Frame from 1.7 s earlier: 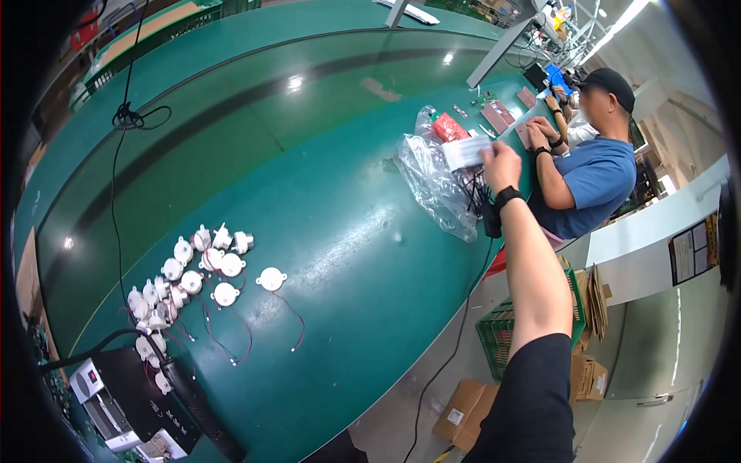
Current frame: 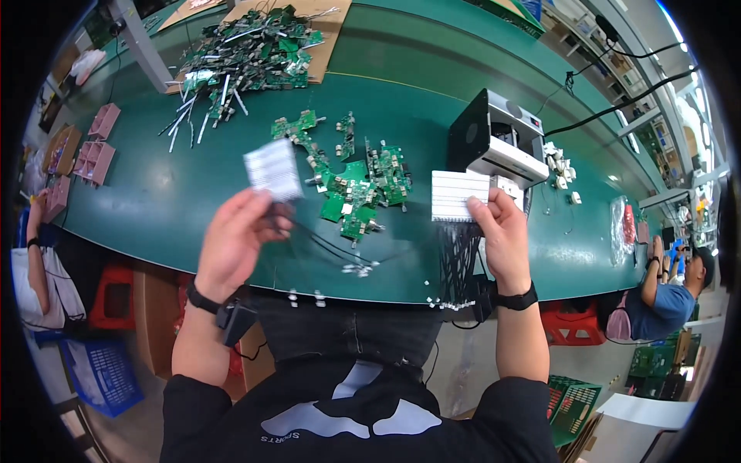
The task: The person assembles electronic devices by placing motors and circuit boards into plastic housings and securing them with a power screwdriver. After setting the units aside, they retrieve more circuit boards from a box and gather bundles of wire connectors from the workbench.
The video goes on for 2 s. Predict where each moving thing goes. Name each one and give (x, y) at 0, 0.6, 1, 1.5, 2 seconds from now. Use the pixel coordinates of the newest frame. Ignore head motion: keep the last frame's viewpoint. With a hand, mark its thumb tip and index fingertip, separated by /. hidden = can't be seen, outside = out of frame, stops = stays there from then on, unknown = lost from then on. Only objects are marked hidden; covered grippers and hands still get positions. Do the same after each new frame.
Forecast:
thick bundle of black connector wires with white paper wrap: (460, 226) (586, 262) (486, 87) (373, 114) (383, 125)
thin bundle of black connector wires with white paper wrap: (279, 191) (379, 242) (392, 282) (312, 283) (395, 268)
left hand: (260, 198)/(282, 192) (371, 237)/(378, 242) (394, 279)/(397, 288) (314, 280)/(326, 280) (396, 265)/(397, 251)
right hand: (472, 206)/(467, 200) (603, 244)/(598, 238) (526, 74)/(513, 64) (416, 126)/(406, 125) (416, 257)/(413, 254)

